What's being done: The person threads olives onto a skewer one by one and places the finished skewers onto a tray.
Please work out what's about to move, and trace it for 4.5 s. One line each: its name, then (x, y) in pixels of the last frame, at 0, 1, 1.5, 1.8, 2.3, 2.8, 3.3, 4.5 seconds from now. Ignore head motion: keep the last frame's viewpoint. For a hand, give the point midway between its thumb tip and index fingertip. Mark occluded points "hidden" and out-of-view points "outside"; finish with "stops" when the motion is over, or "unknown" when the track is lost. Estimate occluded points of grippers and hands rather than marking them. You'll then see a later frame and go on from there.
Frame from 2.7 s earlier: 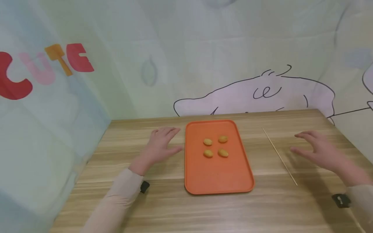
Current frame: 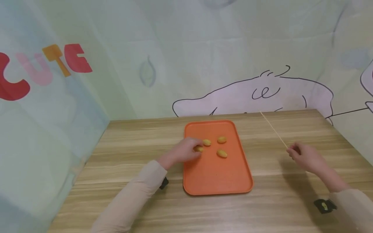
thin wooden skewer: (277, 134) (252, 144) (242, 158) (237, 163) (234, 166) (234, 166) (233, 168) (229, 169)
yellow-green olive: (199, 149) (188, 153) (190, 160) (192, 163) (194, 164) (196, 165) (196, 167) (200, 168)
left hand: (195, 150) (185, 154) (187, 162) (189, 165) (191, 166) (192, 167) (194, 169) (198, 169)
right hand: (279, 150) (270, 154) (260, 163) (255, 166) (252, 167) (252, 167) (252, 169) (249, 169)

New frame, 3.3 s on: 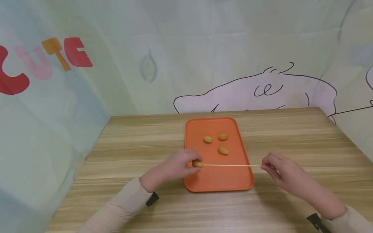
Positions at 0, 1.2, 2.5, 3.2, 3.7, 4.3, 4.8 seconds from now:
thin wooden skewer: (234, 166) (231, 167) (225, 165) (222, 166) (220, 165) (219, 164) (216, 163)
yellow-green olive: (198, 164) (201, 165) (205, 164) (207, 164) (209, 164) (215, 164) (219, 164)
left hand: (195, 166) (199, 166) (202, 166) (203, 166) (206, 165) (211, 165) (215, 165)
right hand: (254, 167) (250, 167) (244, 166) (240, 166) (236, 165) (235, 165) (232, 164)

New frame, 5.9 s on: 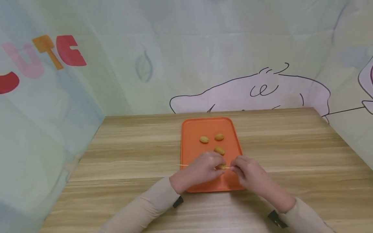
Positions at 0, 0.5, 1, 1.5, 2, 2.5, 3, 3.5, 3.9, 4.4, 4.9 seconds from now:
thin wooden skewer: (206, 167) (205, 166) (204, 167) (205, 166) (209, 165) (227, 158) (237, 155) stops
yellow-green olive: (221, 166) (224, 167) (225, 167) (224, 166) (228, 165) (245, 159) (254, 157) stops
yellow-green olive: (204, 140) (204, 140) (204, 140) (204, 140) (204, 140) (204, 140) (204, 140) (205, 140) (204, 140) (200, 145) (198, 149)
left hand: (218, 167) (219, 167) (221, 166) (220, 165) (225, 168) (201, 137) (198, 134) (200, 138) (199, 139) (195, 145) (193, 152)
right hand: (223, 168) (222, 169) (224, 170) (227, 170) (231, 169) (248, 165) (256, 163) stops

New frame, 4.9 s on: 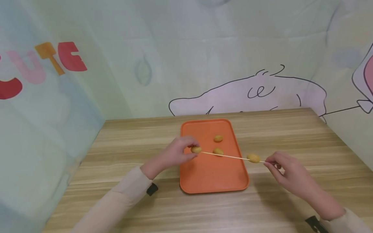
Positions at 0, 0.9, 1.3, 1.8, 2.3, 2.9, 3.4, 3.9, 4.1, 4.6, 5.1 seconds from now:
thin wooden skewer: (235, 157) (236, 163) (234, 165) (232, 167) (231, 167) (229, 167) (226, 168) (221, 168) (219, 168) (217, 168) (216, 168)
yellow-green olive: (254, 159) (254, 162) (252, 165) (251, 166) (250, 167) (248, 168) (245, 168) (240, 170) (238, 170) (236, 170) (234, 170)
yellow-green olive: (196, 150) (195, 158) (196, 162) (197, 165) (200, 164) (201, 164) (202, 165) (204, 166) (205, 166) (209, 166) (213, 167)
left hand: (192, 153) (192, 160) (192, 164) (194, 166) (196, 166) (197, 165) (198, 166) (200, 166) (201, 166) (204, 166) (208, 167)
right hand: (256, 163) (257, 168) (256, 170) (253, 169) (252, 169) (249, 170) (247, 172) (242, 172) (241, 172) (238, 172) (235, 172)

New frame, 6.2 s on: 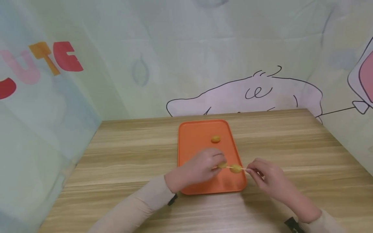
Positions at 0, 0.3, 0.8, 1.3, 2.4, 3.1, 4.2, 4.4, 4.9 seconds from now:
thin wooden skewer: (217, 166) (231, 156) (255, 151) (254, 154) (241, 163) (240, 166) stops
yellow-green olive: (236, 169) (251, 160) (274, 157) (273, 159) (262, 166) (261, 168) stops
yellow-green olive: (222, 165) (235, 154) (259, 149) (258, 152) (246, 160) (245, 163) stops
yellow-green olive: (216, 153) (216, 153) (216, 153) (217, 153) (200, 159) (197, 161) (196, 162) stops
left hand: (217, 165) (214, 154) (213, 146) (211, 154) (196, 161) (192, 163) (192, 165) stops
right hand: (238, 170) (252, 163) (277, 162) (275, 162) (266, 171) stops

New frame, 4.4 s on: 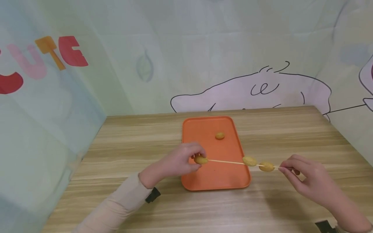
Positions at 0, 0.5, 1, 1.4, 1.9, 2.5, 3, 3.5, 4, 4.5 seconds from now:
thin wooden skewer: (245, 164) (244, 165) (243, 166) (240, 167) (242, 165) (239, 167) (236, 166) (232, 166) (228, 167) (226, 167)
yellow-green olive: (266, 167) (266, 167) (264, 168) (261, 168) (263, 168) (261, 169) (258, 169) (253, 170) (249, 170) (246, 170)
yellow-green olive: (249, 161) (249, 162) (247, 163) (244, 163) (246, 162) (244, 164) (241, 163) (236, 164) (232, 164) (230, 164)
yellow-green olive: (201, 160) (202, 161) (202, 163) (203, 163) (205, 161) (206, 162) (207, 162) (208, 162) (210, 163) (212, 163)
left hand: (196, 162) (197, 164) (198, 165) (199, 165) (199, 164) (200, 165) (202, 164) (202, 164) (204, 165) (206, 165)
right hand: (270, 170) (271, 171) (269, 172) (265, 172) (268, 170) (265, 172) (260, 170) (255, 171) (251, 171) (247, 171)

